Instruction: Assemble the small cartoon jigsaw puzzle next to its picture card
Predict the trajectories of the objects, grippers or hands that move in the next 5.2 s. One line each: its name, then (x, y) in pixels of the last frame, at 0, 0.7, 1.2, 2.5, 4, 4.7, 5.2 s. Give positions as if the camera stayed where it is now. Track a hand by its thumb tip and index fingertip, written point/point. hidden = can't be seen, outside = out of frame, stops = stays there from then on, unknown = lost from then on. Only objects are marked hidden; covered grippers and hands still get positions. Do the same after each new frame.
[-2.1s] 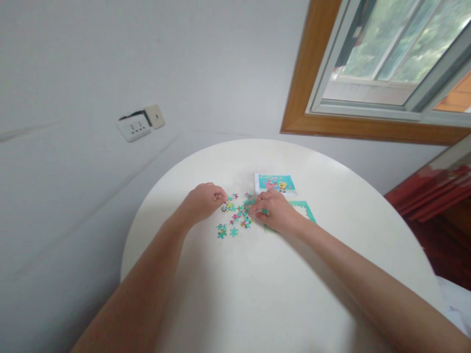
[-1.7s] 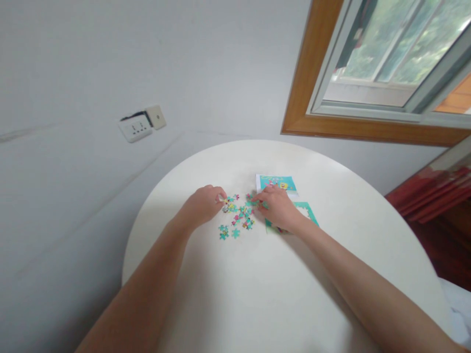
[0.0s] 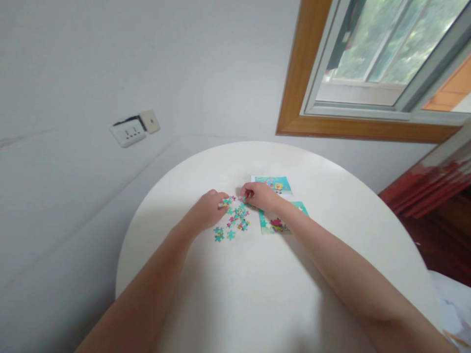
pink and teal jigsaw piece: (245, 196) (286, 202) (289, 213) (288, 216) (285, 214) (285, 211) (288, 211)
left hand: (227, 206)/(229, 199) (231, 202)/(234, 194) (267, 226)/(276, 220) (270, 232)/(273, 220) (271, 226)/(274, 219) (265, 218)/(266, 219) (265, 218)/(265, 221)
right hand: (248, 200)/(241, 198) (286, 204)/(283, 199) (292, 217)/(286, 213) (290, 215)/(284, 218) (286, 215)/(281, 215) (286, 211)/(280, 210) (288, 211)/(282, 212)

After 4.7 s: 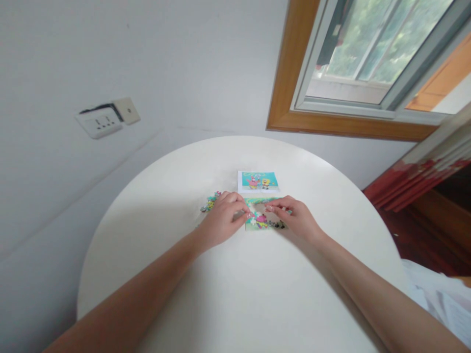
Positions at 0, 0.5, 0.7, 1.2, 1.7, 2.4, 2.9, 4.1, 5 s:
pink and teal jigsaw piece: (268, 208) (271, 208) (271, 208) (261, 215) (259, 215) (257, 214) (258, 214) (260, 215) (264, 207)
right hand: (270, 208)/(264, 207) (273, 207)/(267, 208) (272, 208)/(267, 209) (262, 216)/(259, 219) (264, 213)/(260, 217) (265, 212)/(261, 217) (264, 211)/(261, 218) (264, 215)/(259, 220) (268, 206)/(265, 211)

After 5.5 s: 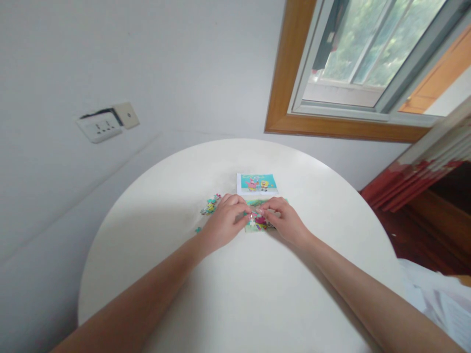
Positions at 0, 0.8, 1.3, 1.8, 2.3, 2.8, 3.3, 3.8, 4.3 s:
right hand: (261, 211)/(258, 215) (260, 213)/(257, 217) (261, 211)/(256, 215) (269, 218)/(261, 218) (266, 219)/(259, 222) (260, 211)/(257, 215) (259, 208)/(258, 212) (255, 210)/(258, 213) (260, 206)/(260, 208)

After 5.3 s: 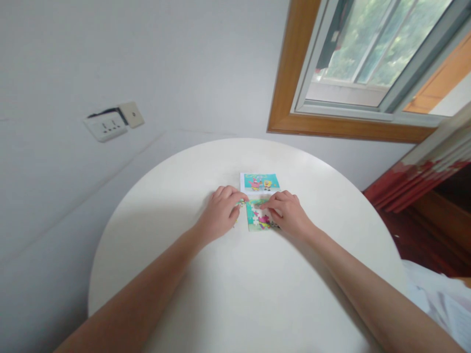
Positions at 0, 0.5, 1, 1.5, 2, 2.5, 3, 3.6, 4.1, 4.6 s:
left hand: (235, 207)/(246, 202) (212, 195)/(224, 197) (206, 194)/(216, 192) (221, 208)/(224, 204) (215, 209)/(219, 209) (206, 224)/(212, 218) (211, 224)/(215, 222) (212, 224)/(216, 223) (202, 203)/(208, 201) (214, 208)/(219, 199)
right hand: (271, 210)/(260, 210) (269, 215)/(255, 213) (269, 215)/(254, 215) (265, 215)/(253, 213) (261, 213)/(250, 213) (227, 218)/(219, 214) (229, 212)/(228, 209) (257, 200)/(250, 200) (251, 203)/(242, 202) (247, 201)/(235, 200)

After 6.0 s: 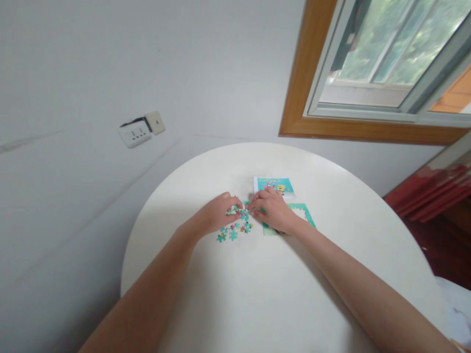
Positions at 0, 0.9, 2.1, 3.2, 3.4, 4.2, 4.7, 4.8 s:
pink patterned jigsaw piece: hidden (247, 210) (252, 203) (290, 217) (287, 218) (288, 221) stops
left hand: (237, 215)/(240, 211) (242, 214)/(245, 213) (230, 224)/(234, 222) (268, 228)/(281, 227) (271, 229)/(285, 229) stops
right hand: (252, 213)/(248, 210) (253, 211)/(249, 211) (252, 202)/(251, 205) (297, 214)/(295, 221) (291, 214)/(289, 220) (290, 220)/(291, 222) (294, 219)/(289, 220) (293, 222)/(288, 223)

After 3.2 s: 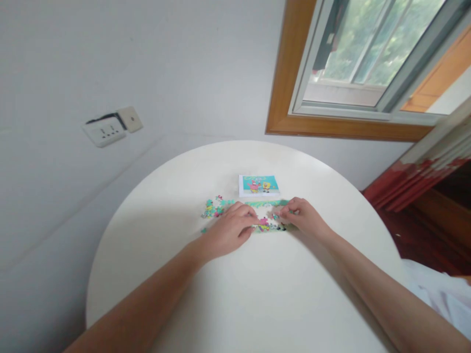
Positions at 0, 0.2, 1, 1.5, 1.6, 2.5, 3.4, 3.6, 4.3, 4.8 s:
left hand: (252, 227)/(265, 225) (255, 228)/(269, 227) (255, 228)/(269, 229) (256, 228)/(270, 227) (256, 227)/(270, 227) (210, 185)/(220, 183) (212, 196)/(222, 199) (210, 195)/(220, 198) (211, 216)/(214, 213) (204, 207)/(210, 206)
right hand: (281, 212)/(280, 219) (275, 212)/(274, 218) (275, 218)/(275, 220) (278, 217)/(273, 218) (277, 220)/(273, 221) (277, 220)/(270, 221) (234, 233)/(227, 230) (233, 231)/(226, 230) (223, 214)/(222, 211) (229, 197)/(225, 197)

